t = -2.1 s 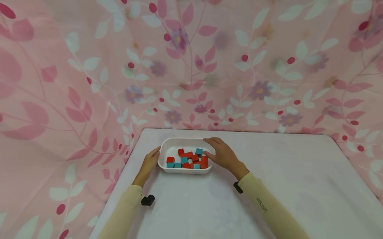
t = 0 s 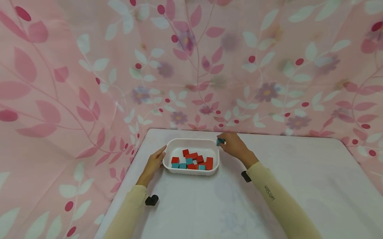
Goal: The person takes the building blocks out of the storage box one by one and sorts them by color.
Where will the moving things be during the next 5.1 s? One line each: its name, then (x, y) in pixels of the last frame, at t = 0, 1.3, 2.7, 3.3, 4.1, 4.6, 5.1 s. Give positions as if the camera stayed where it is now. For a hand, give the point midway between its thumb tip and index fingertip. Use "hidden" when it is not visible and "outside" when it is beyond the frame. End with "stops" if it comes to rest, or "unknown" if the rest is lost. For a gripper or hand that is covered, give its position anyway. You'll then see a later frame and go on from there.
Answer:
teal cube block: (220, 141) (235, 155) stops
teal cube block: (202, 167) (202, 167) (201, 167) (201, 166) (231, 147) (244, 153) (243, 155)
right hand: (217, 142) (233, 155) (197, 169) (197, 168) (228, 148) (242, 154) (241, 156)

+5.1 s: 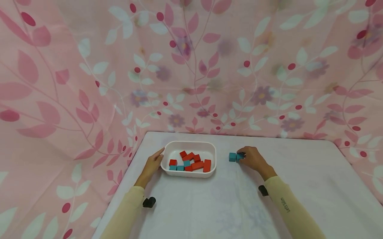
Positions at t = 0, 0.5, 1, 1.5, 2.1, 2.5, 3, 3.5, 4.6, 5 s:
teal cube block: (187, 163) (187, 163) (187, 163) (187, 163) (187, 162) (187, 163) (187, 164) (188, 163) (234, 147) (245, 151)
right hand: (238, 158) (237, 158) (219, 150) (187, 159) (182, 163) (184, 164) (184, 164) (186, 164) (233, 147) (246, 151)

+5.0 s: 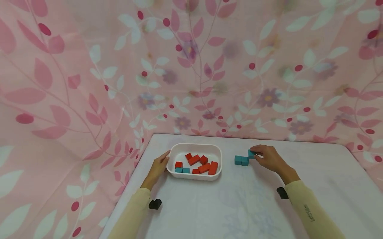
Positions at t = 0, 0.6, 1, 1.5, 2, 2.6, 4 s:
teal cube block: (251, 154) (252, 162) stops
teal cube block: (186, 171) (186, 171) (186, 171) (186, 171) (186, 171) (186, 171) (209, 153)
right hand: (252, 154) (253, 161) (252, 162) (249, 159) (215, 155) (185, 167) (207, 155)

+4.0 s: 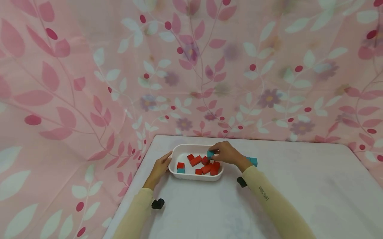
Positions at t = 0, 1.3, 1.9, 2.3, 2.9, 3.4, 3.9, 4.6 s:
teal cube block: (211, 154) (262, 160) (261, 163) stops
right hand: (209, 156) (262, 161) (260, 163) (258, 161) (218, 156) (189, 165) (181, 172) (181, 171)

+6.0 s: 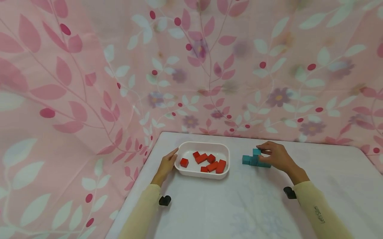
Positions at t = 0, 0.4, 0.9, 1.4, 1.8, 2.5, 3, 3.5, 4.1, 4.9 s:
teal cube block: (257, 153) (275, 156) (278, 164) (275, 164) stops
long red block: (221, 167) (221, 167) (221, 167) (221, 167) (221, 167) (221, 167) (220, 167) (218, 167) (220, 157) (238, 158)
right hand: (257, 154) (276, 158) (280, 163) (277, 164) (274, 162) (227, 156) (213, 166) (215, 169) (216, 160) (233, 160)

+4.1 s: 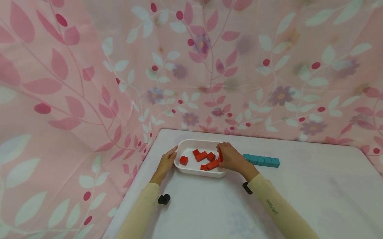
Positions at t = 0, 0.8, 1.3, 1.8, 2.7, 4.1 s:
long red block: (221, 156) (239, 156) (248, 162) (249, 165) (248, 172) (247, 175)
right hand: (216, 158) (233, 158) (243, 163) (245, 166) (243, 173) (239, 168)

